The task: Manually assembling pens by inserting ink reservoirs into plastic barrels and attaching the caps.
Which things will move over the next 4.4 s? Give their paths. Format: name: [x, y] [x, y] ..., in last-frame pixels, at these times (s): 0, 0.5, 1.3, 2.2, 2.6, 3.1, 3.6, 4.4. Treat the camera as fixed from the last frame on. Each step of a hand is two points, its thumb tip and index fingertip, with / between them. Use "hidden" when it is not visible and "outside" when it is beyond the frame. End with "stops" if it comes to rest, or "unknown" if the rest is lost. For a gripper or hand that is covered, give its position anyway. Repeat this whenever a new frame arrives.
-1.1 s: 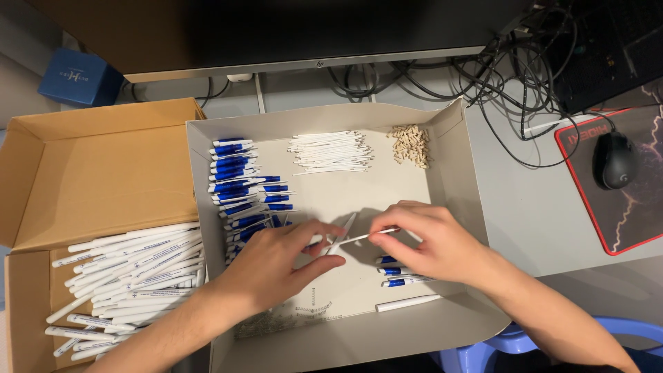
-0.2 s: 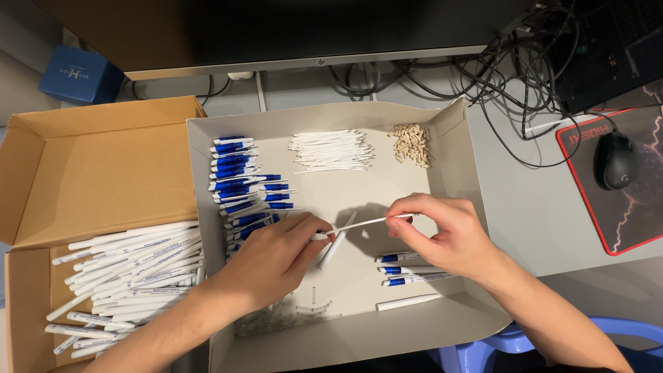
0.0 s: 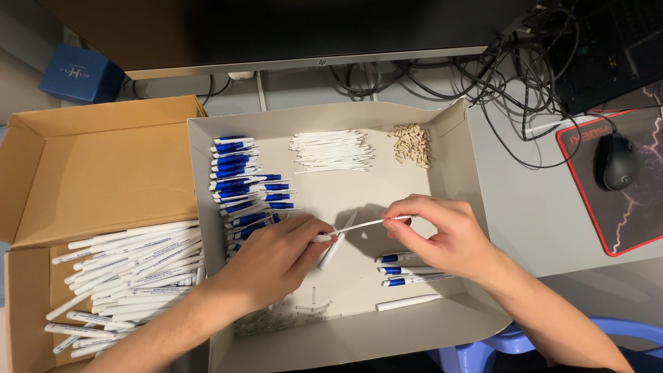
thin white ink refill: [363, 225] [356, 239] [343, 222] [351, 218] [352, 223] [342, 242] hidden hidden
white plastic pen barrel: [337, 241] [337, 241] [333, 248] [446, 212] [431, 217] [393, 243] [379, 292] [370, 283]
left hand: [322, 241]/[330, 240] [333, 259]/[339, 244] [316, 236]/[322, 249] [307, 231]/[320, 235] [310, 235]/[323, 237] [317, 259]/[349, 228] [337, 311]/[342, 290] [334, 300]/[340, 284]
right hand: [390, 223]/[389, 220] [379, 242]/[379, 236] [369, 226]/[339, 226] [470, 215]/[466, 207] [459, 221]/[453, 211] [423, 250]/[412, 237] [412, 278]/[391, 270] [401, 277]/[385, 271]

